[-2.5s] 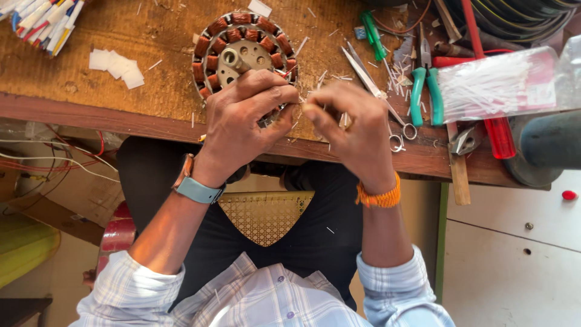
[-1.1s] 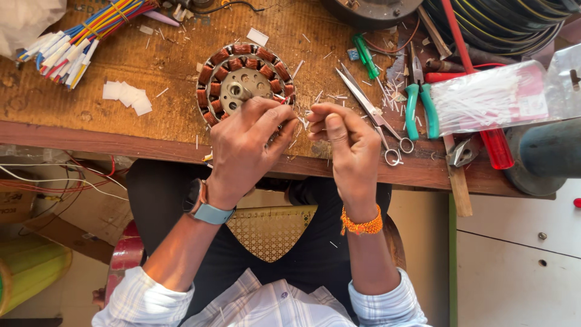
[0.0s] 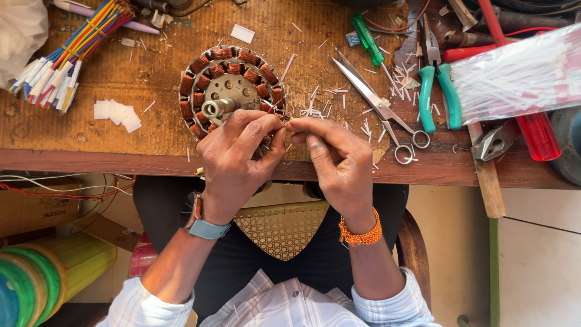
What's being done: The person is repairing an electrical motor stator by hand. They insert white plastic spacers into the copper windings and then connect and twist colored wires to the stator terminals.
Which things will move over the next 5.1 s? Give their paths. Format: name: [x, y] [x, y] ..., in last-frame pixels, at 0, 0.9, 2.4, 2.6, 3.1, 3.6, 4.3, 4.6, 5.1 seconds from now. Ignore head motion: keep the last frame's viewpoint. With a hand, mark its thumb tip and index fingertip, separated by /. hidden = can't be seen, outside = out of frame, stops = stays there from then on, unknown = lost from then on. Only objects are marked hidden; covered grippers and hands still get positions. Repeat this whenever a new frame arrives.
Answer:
left hand: [282, 129]/[276, 122] [284, 127]/[278, 118] [279, 126]/[278, 116] [282, 126]/[277, 117] [283, 124]/[281, 113] [284, 122]/[281, 117] [278, 134]/[280, 115] [275, 122]/[275, 110] [279, 127]/[277, 117]
right hand: [310, 136]/[298, 122] [312, 122]/[306, 104] [288, 128]/[291, 116] [292, 123]/[297, 116] [291, 140]/[303, 109] [299, 122]/[298, 113] [302, 118]/[306, 136] [295, 122]/[301, 107] [292, 124]/[296, 116]

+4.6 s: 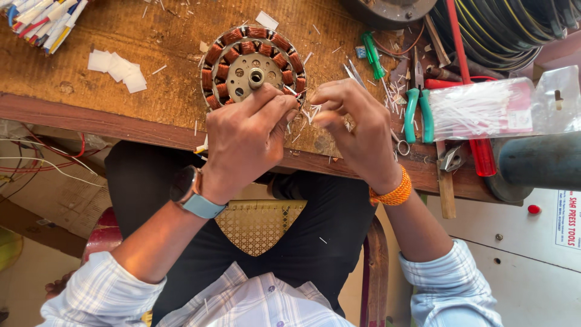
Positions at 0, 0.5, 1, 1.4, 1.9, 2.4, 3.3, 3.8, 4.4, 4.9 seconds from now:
yellow wire with white sleeve: [202, 147] [199, 150] hidden hidden hidden [291, 112] [281, 112] [277, 110] [275, 110] [272, 111]
left hand: [288, 113]/[292, 101] [293, 117]/[293, 108] [279, 121]/[293, 107] [286, 118]/[294, 108] [285, 117]/[289, 103] [291, 117]/[291, 103] [262, 114]/[276, 99] [270, 110]/[271, 100] [275, 113]/[275, 102] [277, 113]/[285, 101]
right hand: [314, 114]/[316, 102] [301, 117]/[308, 110] [309, 130]/[310, 110] [308, 121]/[307, 112] [325, 109]/[322, 101] [312, 115]/[308, 106] [290, 115]/[292, 110] [287, 120]/[291, 108] [286, 112]/[290, 100] [285, 112]/[290, 104]

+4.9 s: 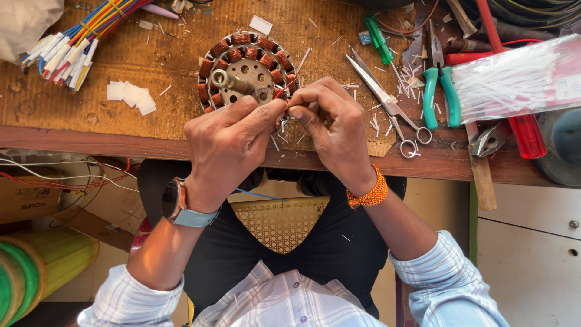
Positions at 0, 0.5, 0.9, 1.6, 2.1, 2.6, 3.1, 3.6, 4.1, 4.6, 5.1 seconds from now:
yellow wire with white sleeve: [273, 113] [271, 114] [260, 122] [279, 115] [278, 113] [284, 112] [289, 112] [294, 111] [280, 116] [259, 123] [259, 123]
blue wire with white sleeve: [259, 194] [259, 194] [259, 194] [259, 194] [259, 194] [259, 194] [259, 194] [259, 194] [259, 194] [259, 194] [266, 212]
left hand: [279, 114]/[284, 101] [272, 115]/[271, 105] [273, 119]/[271, 110] [284, 117]/[281, 104] [276, 116]/[279, 103] [292, 120]/[296, 103] [290, 115]/[301, 100] [298, 115]/[298, 98] [291, 116]/[304, 101] [230, 144]/[223, 126] [262, 203]/[252, 171]
right hand: [288, 112]/[293, 103] [287, 112]/[292, 106] [284, 119]/[290, 111] [295, 113]/[296, 111] [288, 111]/[291, 99] [309, 111]/[313, 112] [304, 117]/[311, 103] [307, 104]/[317, 100] [316, 105]/[317, 125] [323, 194]/[318, 190] [280, 205]/[274, 197]

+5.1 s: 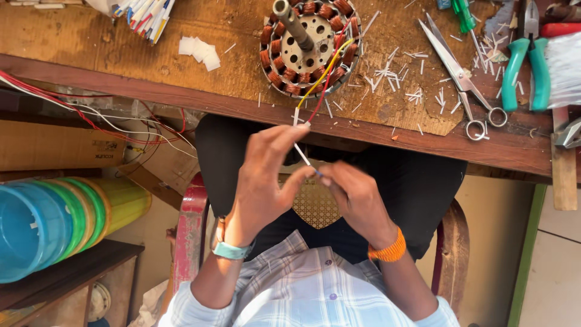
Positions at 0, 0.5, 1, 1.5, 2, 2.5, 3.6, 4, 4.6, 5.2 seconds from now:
yellow wire with white sleeve: [322, 77] [322, 77] [322, 77] [322, 77] [332, 75] [351, 79] [322, 73] stops
blue wire with white sleeve: [317, 174] [321, 170] [331, 163] [352, 174] [352, 174] [349, 171] [338, 161] [343, 134] [349, 105] [357, 87]
red wire with white sleeve: [320, 98] [320, 98] [320, 98] [320, 98] [338, 74] [353, 61] [318, 84] stops
left hand: [308, 171]/[303, 136] [298, 164]/[295, 151] [278, 114]/[278, 104] [332, 87]/[316, 37] [338, 89]/[331, 55] [340, 89]/[341, 66] [313, 151]/[325, 141] [294, 92]/[294, 63] [360, 111]/[362, 83] [343, 97]/[349, 83]
right hand: [324, 177]/[319, 169] [347, 186]/[339, 173] [369, 178]/[366, 173] [392, 180]/[395, 179] [383, 181]/[384, 178] [378, 177]/[378, 173] [390, 189]/[388, 185] [349, 71]/[365, 56] [395, 72]/[383, 68] [363, 79]/[361, 67]

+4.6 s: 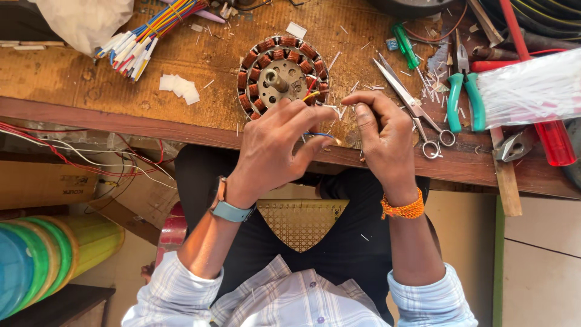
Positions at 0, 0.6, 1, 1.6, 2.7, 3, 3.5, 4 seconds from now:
blue wire with white sleeve: [315, 134] [315, 122] [317, 110] [333, 113] [340, 113] [344, 117] hidden hidden
left hand: [329, 137]/[329, 113] [313, 126]/[318, 113] [308, 112]/[317, 97] [327, 115]/[328, 104] [334, 119]/[338, 110] [339, 120]/[340, 113] [342, 116]/[341, 111] [334, 116]/[342, 106]
right hand: [357, 103]/[347, 99] [330, 109]/[328, 100] [333, 112]/[334, 102] [345, 126]/[345, 117] [353, 124]/[354, 122] [356, 124]/[357, 122] [365, 121]/[364, 123] [351, 107]/[350, 100]

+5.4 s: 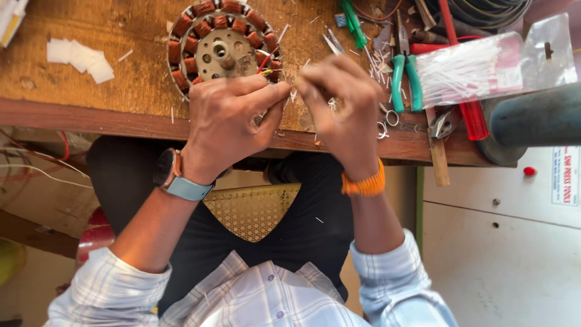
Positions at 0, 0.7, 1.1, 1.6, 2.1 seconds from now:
left hand: [282, 100]/[287, 88] [275, 107]/[283, 95] [271, 107]/[281, 96] [274, 97]/[275, 90] [265, 103]/[276, 91]
right hand: [303, 87]/[301, 81] [296, 110]/[290, 101] [295, 101]/[293, 91] [283, 96]/[282, 92] [281, 113]/[277, 104]

